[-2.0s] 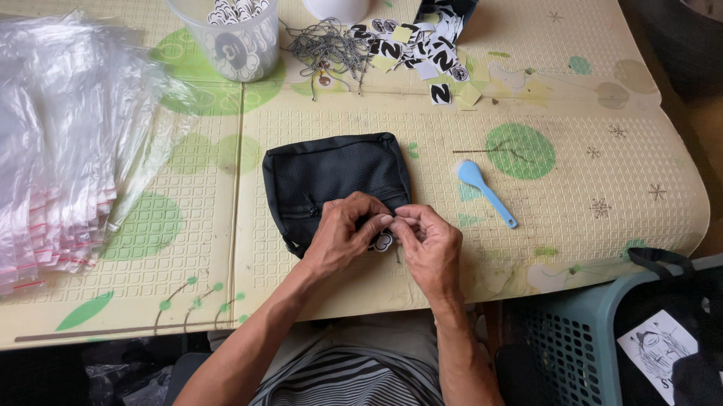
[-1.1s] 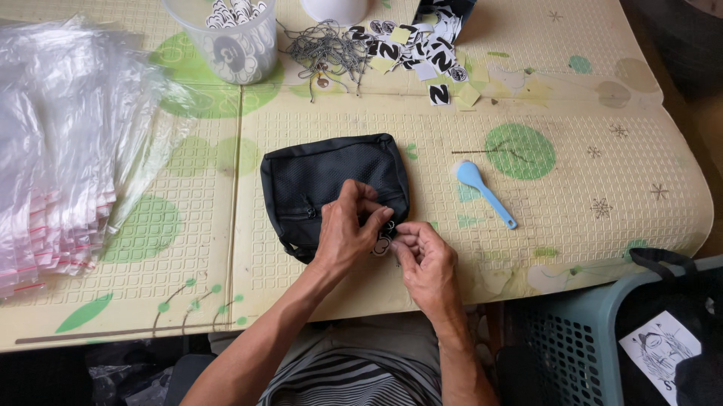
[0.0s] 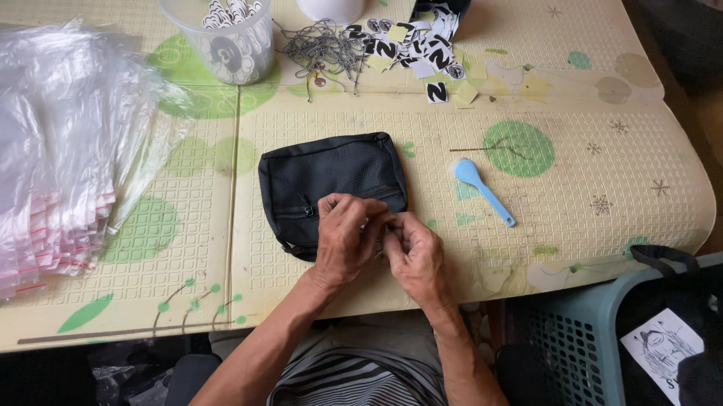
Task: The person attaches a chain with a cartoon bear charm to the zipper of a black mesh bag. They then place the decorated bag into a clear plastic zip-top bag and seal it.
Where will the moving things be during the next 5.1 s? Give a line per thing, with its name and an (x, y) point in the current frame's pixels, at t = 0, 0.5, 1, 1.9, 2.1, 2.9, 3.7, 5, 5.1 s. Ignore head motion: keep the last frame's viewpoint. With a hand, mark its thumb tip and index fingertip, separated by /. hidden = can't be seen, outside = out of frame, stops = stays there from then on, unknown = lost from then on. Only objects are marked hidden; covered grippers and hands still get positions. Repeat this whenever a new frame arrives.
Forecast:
cartoon bear charm: (373, 232) (365, 216) (367, 208) stops
left hand: (387, 212)/(384, 212) (376, 239)/(372, 201) (382, 231)/(380, 229) (379, 230)/(374, 226) (379, 229)/(374, 225) (379, 226)/(373, 226) (374, 223)/(374, 224) (374, 229)/(372, 228) (376, 229)/(373, 228)
right hand: (386, 233)/(379, 227) (387, 217)/(380, 219) (387, 221)/(384, 220) (395, 247)/(398, 236) (397, 244)/(397, 243) (385, 223)/(386, 227) (384, 256)/(396, 276) (381, 228)/(375, 231) (382, 225)/(377, 228)

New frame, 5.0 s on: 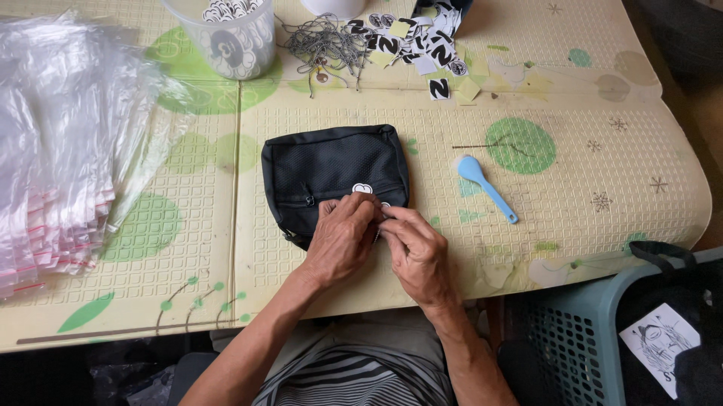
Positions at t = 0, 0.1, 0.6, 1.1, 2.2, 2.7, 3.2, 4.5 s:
left hand: (378, 227)/(376, 225) (380, 226)/(376, 225) (382, 224)/(377, 225) (381, 226)/(376, 225) (358, 210)/(355, 199) (380, 226)/(368, 205) (367, 223)/(365, 204) (363, 217)/(371, 213)
right hand: (385, 225)/(380, 228) (387, 222)/(382, 225) (390, 225)/(385, 224) (391, 227)/(390, 226) (391, 222)/(382, 226) (393, 220)/(382, 224) (400, 226)/(395, 227) (390, 240)/(382, 236)

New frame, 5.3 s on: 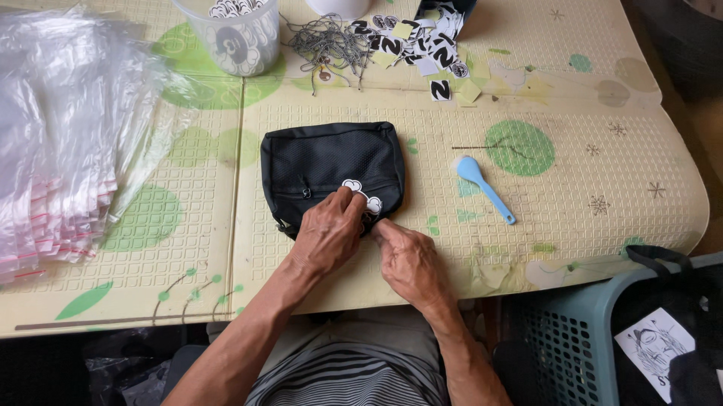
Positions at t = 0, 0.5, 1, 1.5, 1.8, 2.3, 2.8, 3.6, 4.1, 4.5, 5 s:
white sticker with round logo: (459, 69) (459, 69) (459, 69) (459, 69) (459, 69) (456, 64) (489, 31) (457, 43) (410, 55) (334, 87) (309, 155)
left hand: (359, 219)/(357, 214) (329, 204)/(319, 183) (275, 184)/(260, 167) (275, 182)/(262, 168) (275, 182)/(262, 168) (275, 182)/(262, 169) (277, 183)/(262, 169) (274, 184)/(264, 170) stops
right hand: (386, 238)/(375, 241) (385, 224)/(392, 221) (406, 165)/(410, 159) (449, 70)/(445, 65) (474, 60)/(468, 55) (457, 78)/(462, 66) (502, 39)/(499, 31) (471, 53)/(463, 46) (427, 63)/(417, 49) (352, 85)/(339, 79) (319, 147)/(312, 144)

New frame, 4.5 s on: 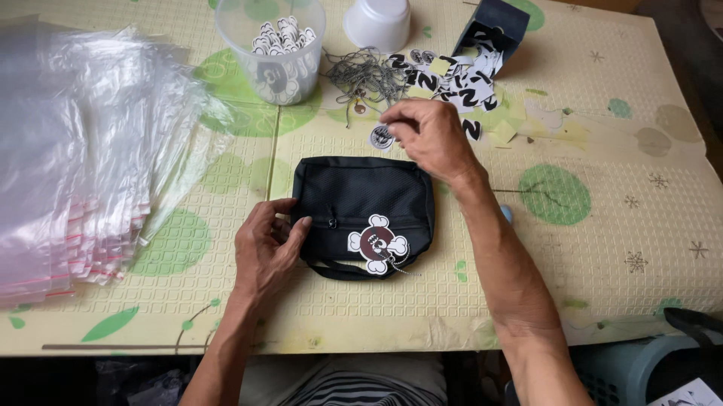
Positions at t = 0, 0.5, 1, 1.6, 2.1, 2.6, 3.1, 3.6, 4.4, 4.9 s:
black zippered pouch: (363, 214) (356, 217) (360, 215) (406, 247) (414, 252) (430, 254) stops
cartoon bear charm: (376, 244) (376, 244) (377, 242) (420, 281) (421, 285) (433, 288) stops
small metal ball chain: (392, 259) (392, 259) (391, 258) (434, 300) (436, 306) (447, 310) stops
white sticker with round logo: (382, 136) (347, 196) (332, 203) (379, 237) (390, 236) (413, 238) stops
clear zip-top bag: hidden hidden hidden outside (89, 149) (230, 177) (225, 192) (37, 148) outside (38, 228)
clear zip-top bag: hidden hidden hidden outside (73, 152) (209, 169) (193, 182) (45, 171) outside (27, 168)
left hand: (305, 218)/(292, 201) (302, 218)/(293, 202) (300, 218)/(291, 199) (6, 238)/outside (102, 148)/(94, 168) (279, 154)/(261, 171) (187, 217)/(129, 208) outside outside outside
right hand: (393, 125)/(381, 119) (352, 181)/(346, 178) (397, 191)/(411, 167) (453, 250)/(464, 222) (461, 255)/(476, 228) (478, 264)/(495, 240) stops

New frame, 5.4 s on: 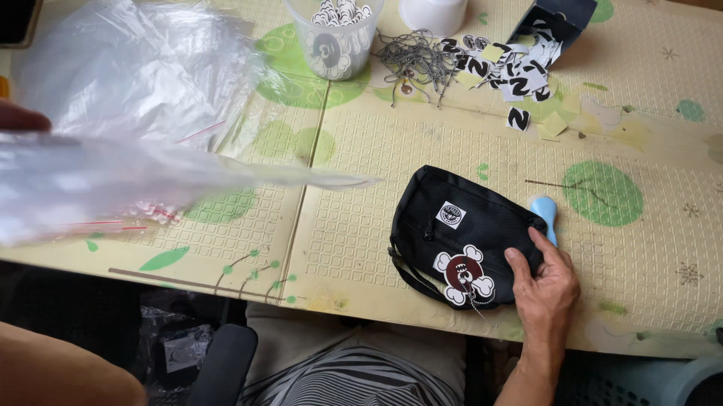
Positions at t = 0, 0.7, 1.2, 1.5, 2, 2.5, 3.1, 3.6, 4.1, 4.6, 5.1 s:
black zippered pouch: (464, 237) (463, 236) (465, 237) (465, 236) (459, 235) (457, 235) (453, 238) (435, 230) (421, 214) (405, 203) (359, 198)
cartoon bear charm: (463, 274) (461, 274) (463, 276) (463, 274) (461, 271) (461, 271) (461, 276) (449, 256) (426, 239) (400, 233) (369, 225)
small metal ball chain: (476, 298) (475, 298) (477, 300) (476, 299) (474, 295) (475, 294) (477, 304) (470, 284) (446, 262) (420, 256) (383, 251)
white sticker with round logo: (451, 214) (450, 214) (450, 215) (451, 215) (443, 213) (444, 212) (443, 216) (418, 206) (402, 190) (386, 183) (343, 171)
clear zip-top bag: (147, 180) (283, 190) (280, 182) (283, 181) (285, 178) (282, 178) (286, 181) (281, 179) (283, 177) (280, 185) (274, 185)
left hand: (41, 116)/(59, 149) (317, 120)/(294, 99) (336, 191)/(330, 185) (331, 185)/(327, 171) (353, 178)/(361, 172) (358, 182)/(375, 150) (363, 196)/(387, 149) (353, 214)/(385, 153) (337, 223)/(371, 173) (352, 226)/(378, 164) (355, 220)/(372, 169)
right hand: (511, 251)/(534, 231) (511, 251)/(533, 230) (511, 250)/(534, 230) (511, 251)/(534, 231) (505, 244)/(523, 220) (505, 245)/(523, 221) (509, 249)/(533, 222) (491, 221)/(507, 196) (472, 202)/(489, 181) (450, 202)/(469, 182) (409, 201)/(428, 167)

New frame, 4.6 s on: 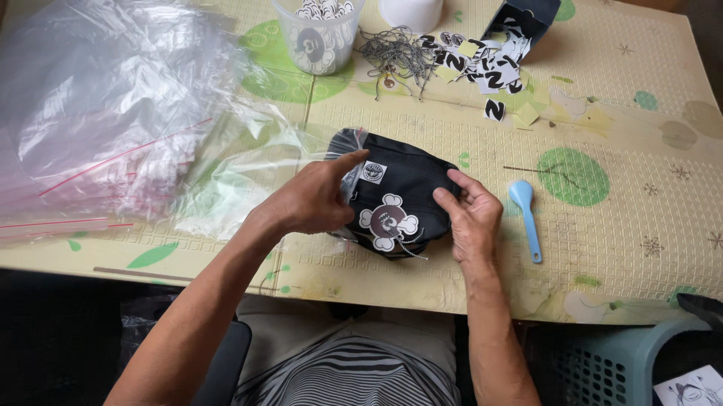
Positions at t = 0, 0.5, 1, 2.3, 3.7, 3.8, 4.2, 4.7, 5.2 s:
black zippered pouch: (391, 192) (347, 188) (342, 192) (378, 212) (326, 180) (329, 181) (334, 181) (345, 172) (333, 179)
cartoon bear charm: (387, 221) (357, 214) (356, 231) (377, 243) (332, 205) (337, 208) (338, 209) (343, 200) (343, 207)
small metal ball chain: (408, 242) (372, 238) hidden (395, 268) (351, 229) (357, 229) (355, 230) (357, 223) (364, 226)
white sticker with round logo: (372, 173) (330, 162) (328, 167) (359, 190) (313, 155) (316, 160) (319, 161) (334, 150) (319, 158)
clear zip-top bag: (269, 175) (263, 177) (266, 173) (349, 204) (341, 189) (347, 193) (359, 200) (361, 195) (356, 190)
left hand: (342, 213)/(364, 153) (344, 209)/(359, 159) (355, 208)/(360, 161) (347, 215)/(329, 180) (271, 216)/(246, 181) (271, 229)/(246, 187) (275, 176)/(256, 177) (292, 121)/(281, 124) (279, 137)/(269, 123)
right hand: (434, 188)/(451, 169) (395, 189)/(412, 156) (394, 202)/(414, 175) (448, 235)/(450, 229) (406, 202)/(402, 195) (423, 204)/(423, 196) (475, 169)/(482, 165) (464, 152)/(464, 153) (447, 122)/(448, 127)

